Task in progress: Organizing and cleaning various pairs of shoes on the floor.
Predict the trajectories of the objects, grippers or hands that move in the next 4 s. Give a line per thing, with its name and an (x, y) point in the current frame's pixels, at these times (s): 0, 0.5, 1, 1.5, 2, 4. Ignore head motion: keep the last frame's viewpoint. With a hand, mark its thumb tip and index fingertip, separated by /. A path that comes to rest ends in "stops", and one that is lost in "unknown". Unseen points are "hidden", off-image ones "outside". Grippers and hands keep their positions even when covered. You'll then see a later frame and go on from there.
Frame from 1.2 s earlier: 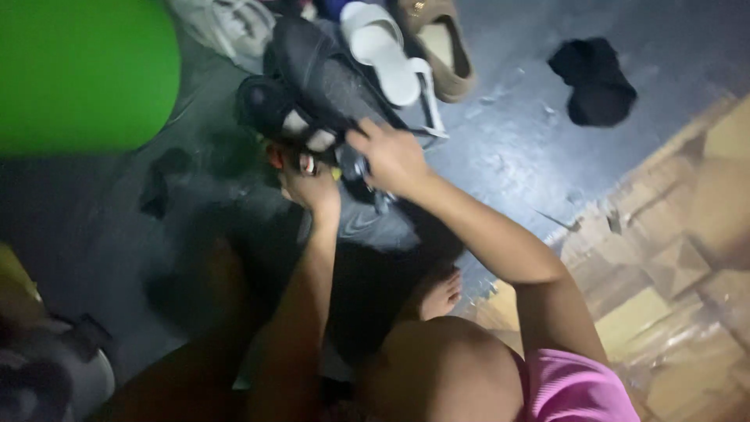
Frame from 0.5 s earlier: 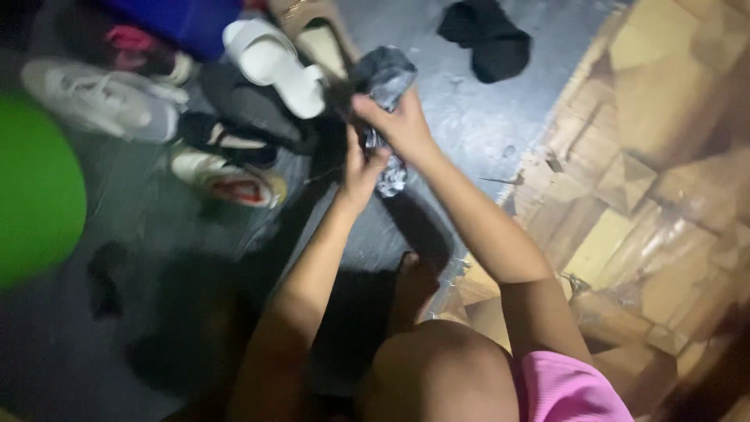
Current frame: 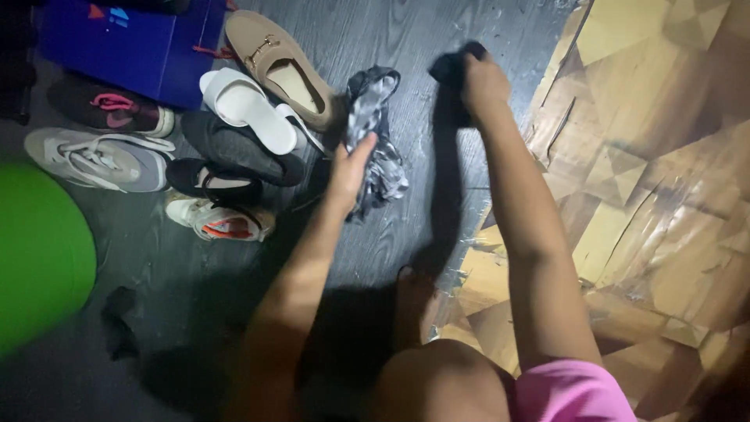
grey patterned cloth: (373, 138) (457, 67) (520, 98) (395, 172) (267, 232) (437, 323)
black socks: (457, 70) (474, 168) (519, 173) (445, 219) (302, 341) (402, 388)
left hand: (373, 136)/(367, 126) (405, 123)/(396, 110) (445, 161)/(431, 123) (322, 188)/(328, 176) (308, 303)/(299, 265) unknown
right hand: (472, 76)/(465, 60) (467, 119)/(508, 72) (529, 133)/(559, 94) (444, 167)/(443, 138) (326, 242)/(314, 210) (441, 361)/(455, 303)

